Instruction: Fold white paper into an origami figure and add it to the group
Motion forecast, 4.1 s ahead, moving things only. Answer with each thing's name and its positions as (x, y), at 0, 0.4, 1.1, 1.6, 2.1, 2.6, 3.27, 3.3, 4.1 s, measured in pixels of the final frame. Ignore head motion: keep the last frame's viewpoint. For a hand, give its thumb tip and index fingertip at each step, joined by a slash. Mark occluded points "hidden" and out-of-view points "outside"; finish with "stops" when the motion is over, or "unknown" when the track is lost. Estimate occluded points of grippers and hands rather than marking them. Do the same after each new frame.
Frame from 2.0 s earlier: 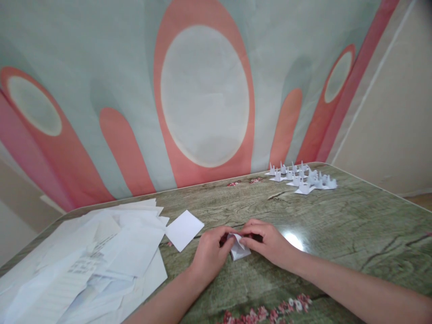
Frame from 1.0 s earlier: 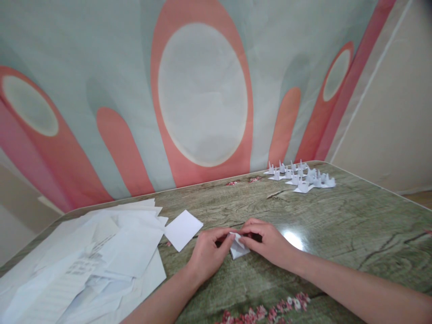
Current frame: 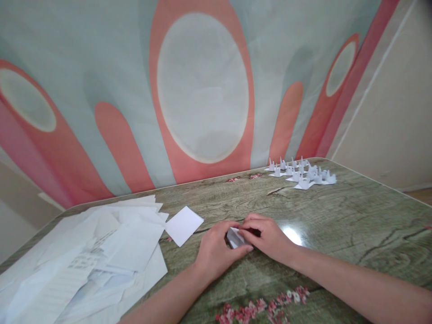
left hand: (248, 248)/(241, 228) (240, 241)/(242, 230) (240, 241)/(243, 231) (241, 238)/(242, 235) (239, 236)/(242, 235) (237, 238)/(242, 237) (236, 243)/(244, 239) stops
right hand: (242, 232)/(239, 236) (242, 231)/(240, 236) (249, 233)/(242, 234) (247, 238)/(244, 236) stops

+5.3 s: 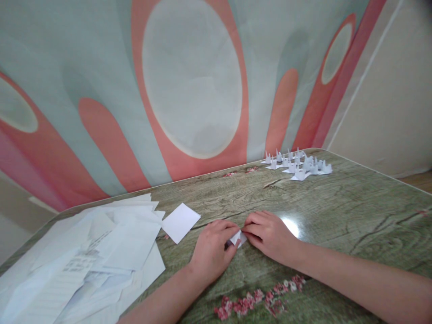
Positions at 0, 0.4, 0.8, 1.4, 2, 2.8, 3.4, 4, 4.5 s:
left hand: (239, 241)/(246, 235) (239, 241)/(245, 233) (237, 242)/(243, 236) (237, 243)/(242, 236) (242, 251)/(242, 236) (240, 256)/(245, 239) (233, 266)/(237, 246) (232, 277)/(234, 252) (231, 275)/(233, 253)
right hand: (246, 233)/(244, 236) (245, 234)/(242, 235) (243, 235)/(245, 237) (248, 232)/(241, 234) (253, 230)/(240, 233) (246, 233)/(239, 233) (248, 240)/(245, 239) (244, 247)/(238, 245) (243, 240)/(240, 239)

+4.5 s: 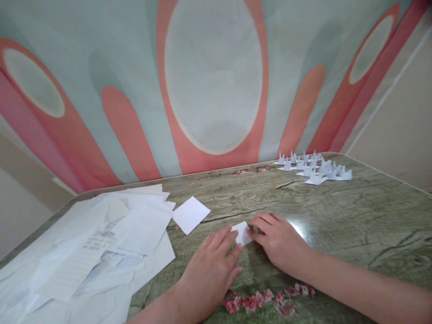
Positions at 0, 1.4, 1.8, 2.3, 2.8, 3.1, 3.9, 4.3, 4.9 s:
left hand: (241, 269)/(243, 248) (240, 241)/(244, 239) (236, 236)/(243, 236) (240, 240)/(240, 232) (240, 240)/(240, 232) (240, 240)/(240, 232) (239, 240)/(241, 233) (239, 240)/(241, 233) (238, 237)/(239, 227)

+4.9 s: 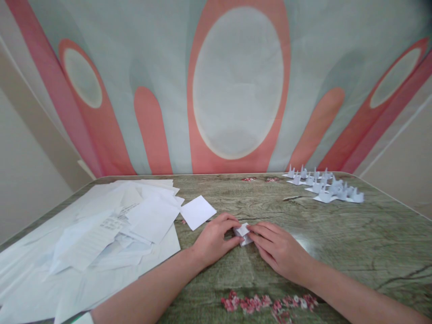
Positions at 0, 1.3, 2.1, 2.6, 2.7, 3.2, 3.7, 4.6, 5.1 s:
left hand: (242, 239)/(245, 230) (232, 228)/(234, 231) (234, 226)/(233, 230) (234, 227)/(235, 231) (234, 228)/(235, 231) (235, 231)/(237, 231) (239, 232)/(237, 229) (236, 230)/(235, 226) (240, 232)/(238, 228)
right hand: (259, 244)/(247, 237) (247, 228)/(243, 230) (245, 224)/(242, 227) (244, 227)/(241, 229) (244, 227)/(241, 229) (244, 226)/(242, 230) (245, 227)/(242, 230) (248, 227)/(249, 227) (249, 225)/(250, 226)

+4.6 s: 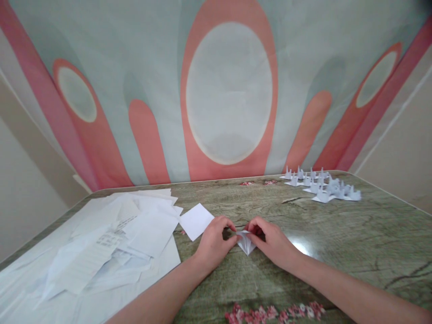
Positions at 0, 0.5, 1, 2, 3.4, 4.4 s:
left hand: (236, 238)/(236, 233) (241, 240)/(239, 235) (241, 238)/(239, 234) (240, 235)/(242, 236) (248, 234)/(247, 232) (245, 231)/(246, 234)

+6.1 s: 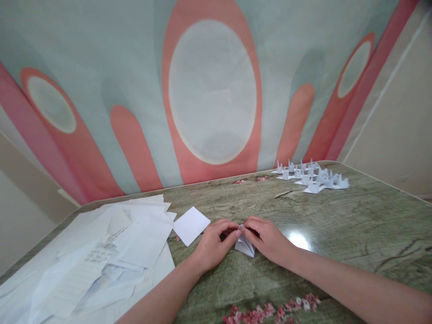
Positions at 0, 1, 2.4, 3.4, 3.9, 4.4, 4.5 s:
left hand: (240, 232)/(243, 232) (238, 229)/(242, 232) (240, 232)/(242, 234) (236, 238)/(244, 229) (235, 242)/(235, 239) stops
right hand: (244, 229)/(246, 238) (243, 227)/(247, 239) (243, 230)/(240, 232) stops

